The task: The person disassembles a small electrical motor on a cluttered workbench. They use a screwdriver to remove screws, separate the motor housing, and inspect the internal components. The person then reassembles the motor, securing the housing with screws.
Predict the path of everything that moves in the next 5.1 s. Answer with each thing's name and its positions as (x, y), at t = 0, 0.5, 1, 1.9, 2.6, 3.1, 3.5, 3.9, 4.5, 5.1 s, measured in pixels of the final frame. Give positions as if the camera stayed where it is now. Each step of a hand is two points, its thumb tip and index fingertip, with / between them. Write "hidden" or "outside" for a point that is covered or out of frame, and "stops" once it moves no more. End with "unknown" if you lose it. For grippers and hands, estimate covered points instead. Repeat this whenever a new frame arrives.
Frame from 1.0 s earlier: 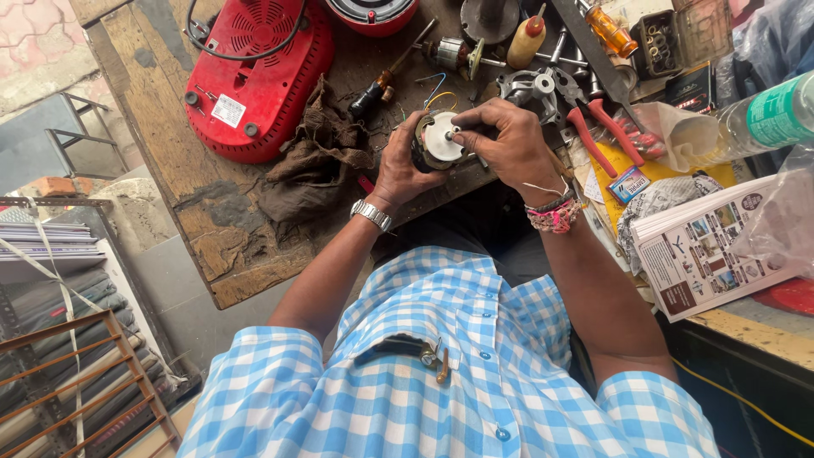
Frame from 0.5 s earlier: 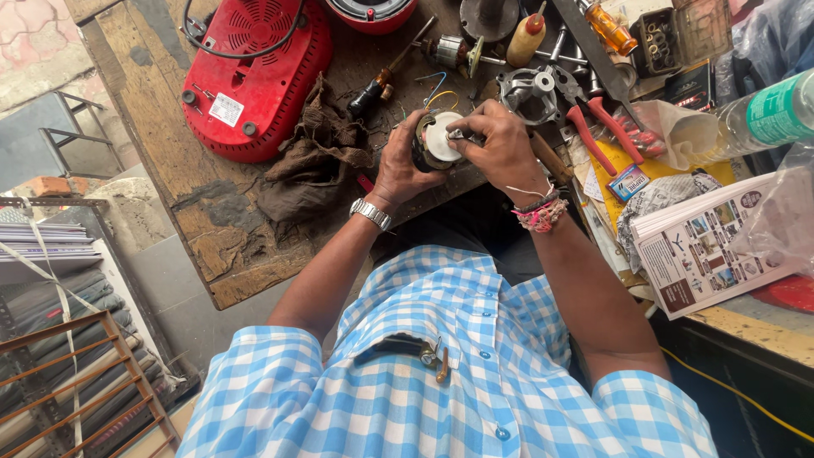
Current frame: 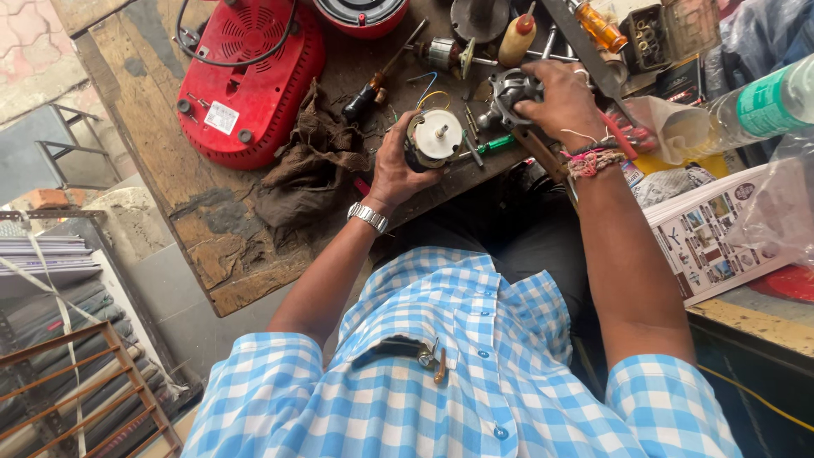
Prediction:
metal motor end bracket: (516, 95) (493, 99) (438, 140) (439, 141) (436, 137) (441, 130) stops
ball-peen hammer with wooden handle: (535, 146) (535, 146) (535, 146) (535, 146) (535, 146) (524, 131) (523, 124) (522, 138) (466, 191) (540, 130)
right hand: (522, 108)/(530, 69) (497, 123)/(514, 70) (440, 156)/(451, 92) (436, 158)/(448, 104) (429, 150)/(447, 123) (520, 148)/(535, 120) (536, 146)/(536, 115) (518, 168)/(534, 124) (474, 214)/(474, 171) (539, 152)/(540, 121)

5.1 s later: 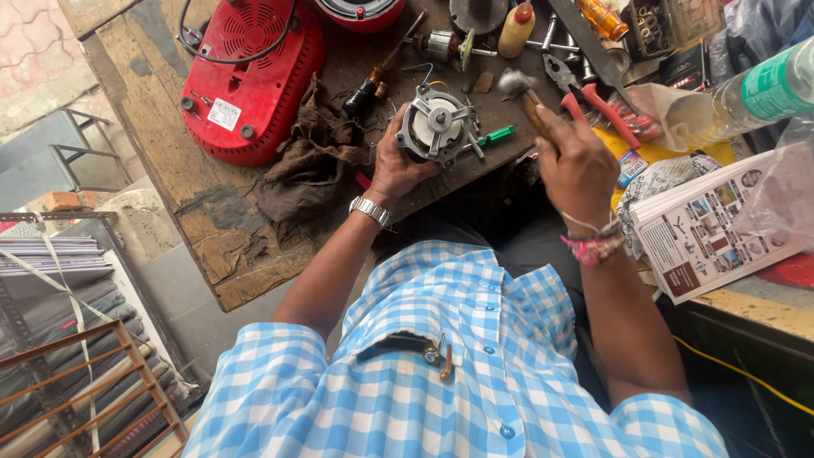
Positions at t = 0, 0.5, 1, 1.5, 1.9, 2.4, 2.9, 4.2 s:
small electric motor with white fan: (434, 129) (449, 137) (414, 129) (420, 131) stops
metal motor end bracket: (439, 123) (461, 139) (427, 133) (434, 145) (431, 152) stops
ball-peen hammer with wooden handle: (538, 117) (560, 93) stops
long thin motor screw: hidden hidden (471, 107) (471, 107) (471, 107) (471, 107) (471, 107) (447, 135)
left hand: (442, 165)/(415, 103) (453, 173)/(444, 102) (401, 166)/(407, 95) (440, 157)/(409, 78) (420, 125)/(411, 91) (424, 133)/(409, 90) (430, 149)/(404, 90) (428, 153)/(418, 106)
right hand: (538, 140)/(538, 109) (504, 147)/(507, 116) (441, 158)/(466, 117) (417, 173)/(453, 121) (400, 181)/(454, 117) (404, 179)/(450, 113) (475, 123)/(489, 113) (452, 144)/(455, 136)

